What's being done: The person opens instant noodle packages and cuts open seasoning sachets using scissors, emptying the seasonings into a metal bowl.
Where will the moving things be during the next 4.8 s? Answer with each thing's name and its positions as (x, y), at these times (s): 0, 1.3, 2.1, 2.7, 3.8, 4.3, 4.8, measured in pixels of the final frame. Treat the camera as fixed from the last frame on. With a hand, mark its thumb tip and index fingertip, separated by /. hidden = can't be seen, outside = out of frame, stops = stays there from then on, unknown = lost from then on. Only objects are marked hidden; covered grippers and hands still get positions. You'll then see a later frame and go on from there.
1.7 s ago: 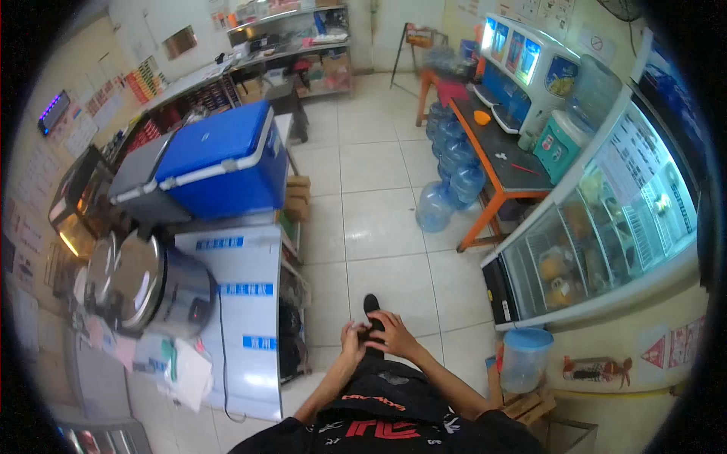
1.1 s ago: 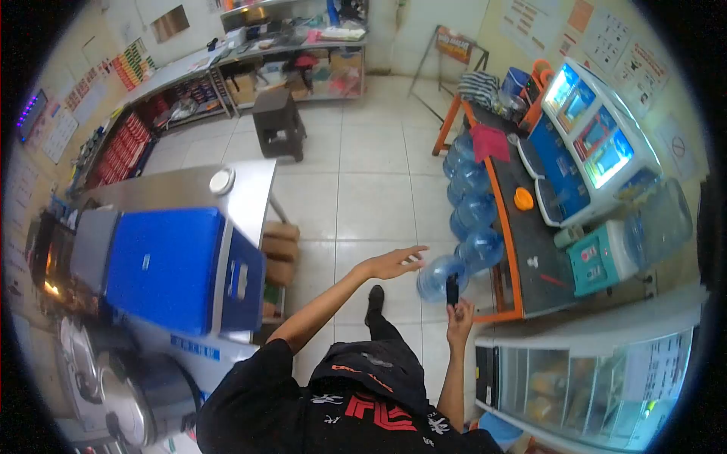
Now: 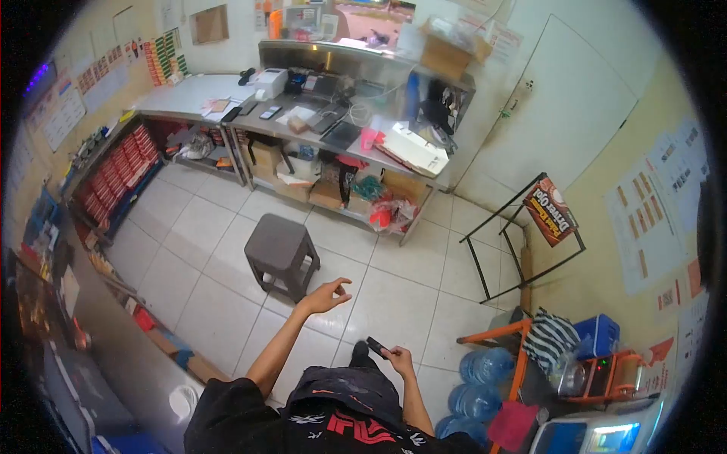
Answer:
small black handheld device: (377, 347) (296, 169) hidden hidden hidden hidden hidden
left hand: (349, 301)/(348, 285) (297, 168)/(293, 174) (314, 119)/(313, 120) (296, 134)/(294, 141) (225, 162)/(225, 166) (251, 131)/(251, 134) (249, 189)/(251, 196)
right hand: (381, 352)/(387, 355) (425, 84)/(423, 86) (443, 33)/(444, 29) (347, 48)/(347, 48) (295, 124)/(302, 119) (296, 112)/(301, 110) (263, 136)/(263, 137)

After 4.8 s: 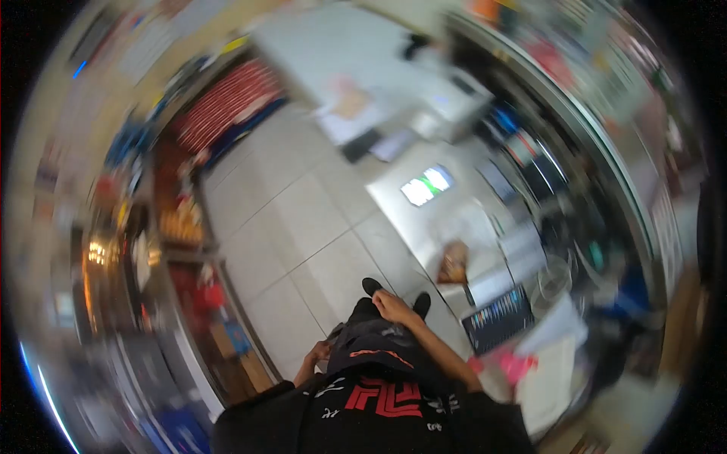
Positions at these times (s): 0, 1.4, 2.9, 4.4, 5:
metal bowl with orange residue: hidden (137, 317) hidden (339, 398) (359, 438)
orange plastic ladle: hidden (138, 316) hidden (335, 385) (354, 418)
left hand: (334, 341)/(334, 349) (212, 296)/(217, 300) (234, 263)/(238, 260) (388, 280)/(388, 278) (440, 379)/(444, 374)
right hand: (377, 301)/(377, 300) (216, 233)/(220, 232) (168, 334)/(172, 334) (320, 382)/(321, 377) (330, 411)/(332, 404)

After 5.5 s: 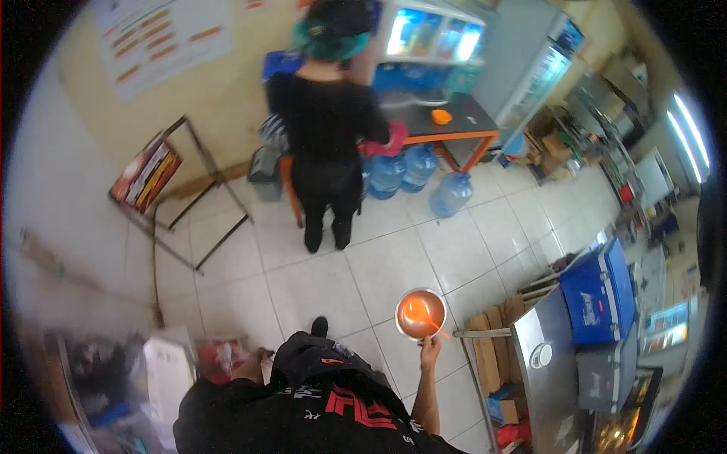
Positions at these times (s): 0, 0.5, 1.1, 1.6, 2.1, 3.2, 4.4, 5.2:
metal bowl with orange residue: (421, 314) (447, 329) (531, 196) (545, 222) (573, 203) (603, 185) (598, 146) (593, 141)
orange plastic ladle: (421, 313) (446, 331) (532, 199) (542, 225) (571, 206) (602, 187) (596, 146) (592, 141)
left hand: (278, 349)/(276, 349) (429, 218)/(424, 219) (434, 191)/(428, 195) (529, 161)/(526, 163) (525, 170)/(523, 170) (600, 174)/(597, 178) (600, 147)/(599, 148) (602, 145)/(603, 147)
right hand: (427, 333)/(422, 334) (435, 345)/(427, 348) (533, 206)/(529, 208) (540, 226)/(537, 227) (571, 206)/(568, 208) (604, 189)/(603, 190) (605, 190)/(603, 192) (604, 136)/(604, 135)

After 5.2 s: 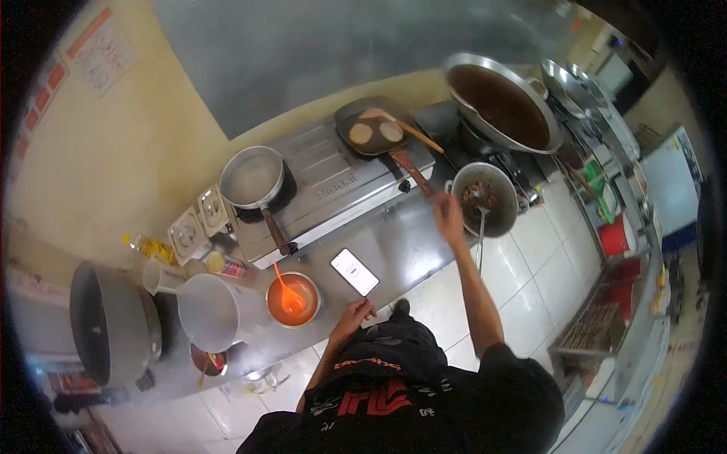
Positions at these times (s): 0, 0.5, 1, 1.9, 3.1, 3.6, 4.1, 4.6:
wooden-handled spatula: (402, 126) (413, 118) (421, 125) (396, 148) (395, 154) stops
left hand: (367, 303)/(372, 313) (424, 168)/(422, 176) (409, 166)/(412, 174) (418, 259)/(421, 260) (312, 429)/(316, 423) (337, 453)/(346, 446) outside outside
right hand: (436, 206)/(441, 197) (443, 140)/(444, 136) (451, 145)/(452, 143) (426, 176)/(426, 165) (360, 357)/(372, 352) (295, 384)/(302, 380) (271, 433)/(272, 428) (312, 420)/(326, 416)

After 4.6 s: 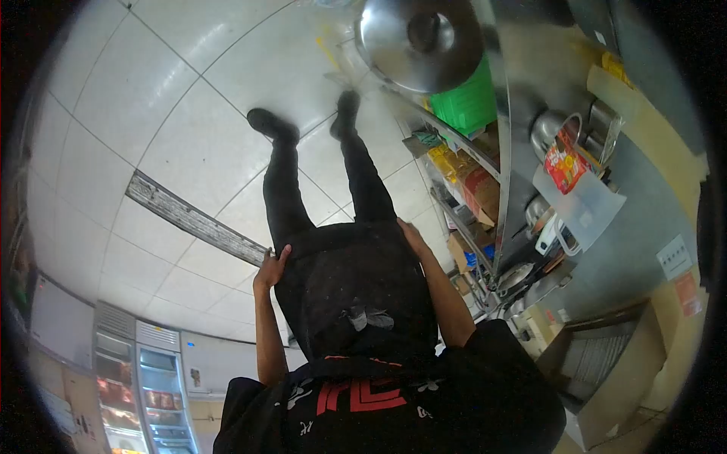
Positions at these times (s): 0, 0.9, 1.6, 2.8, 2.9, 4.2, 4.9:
instant noodle package: hidden hidden hidden hidden hidden (415, 326) (441, 343)
left hand: (287, 246)/(279, 255) (385, 262)/(376, 251) (357, 293)/(352, 288) (385, 274)/(380, 269) (388, 275)/(384, 269) (408, 325)/(406, 317) (448, 338)/(447, 335)
right hand: (397, 218)/(397, 224) (434, 249)/(437, 241) (475, 218)/(482, 212) (486, 209)/(487, 206) (486, 212)/(487, 209) (418, 332)/(419, 325) (448, 343)/(447, 339)

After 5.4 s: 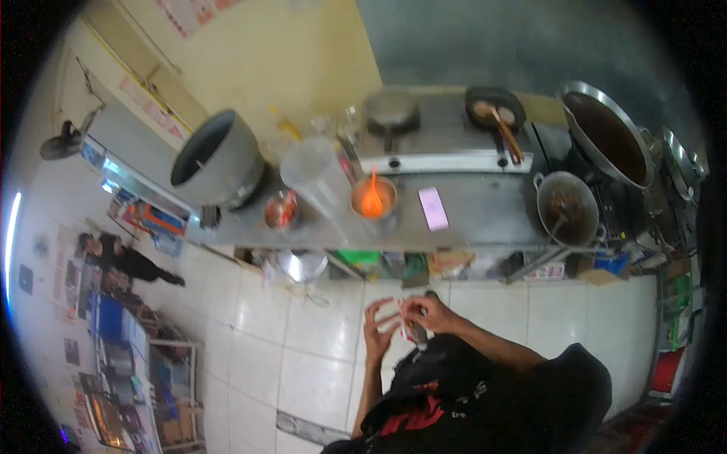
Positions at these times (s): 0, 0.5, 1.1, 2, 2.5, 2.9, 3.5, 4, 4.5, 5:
instant noodle package: (409, 326) (399, 244) (392, 239) (391, 218) (395, 230) (380, 221) (381, 209) (371, 216) (374, 219) (390, 242)
left hand: (398, 324)/(398, 311) (387, 246)/(387, 240) (390, 250)/(385, 241) (384, 225)/(378, 232) (387, 234)/(384, 236) (372, 227)/(371, 227) (368, 211)/(373, 217) (373, 216)/(373, 217) (375, 222)/(378, 222) (383, 239)/(387, 243)
right hand: (406, 315)/(406, 314) (400, 239)/(399, 236) (393, 234)/(393, 231) (399, 226)/(396, 222) (403, 224)/(401, 219) (392, 205)/(390, 204) (384, 195)/(386, 191) (378, 218)/(377, 215) (377, 223)/(380, 220) (390, 242)/(392, 239)

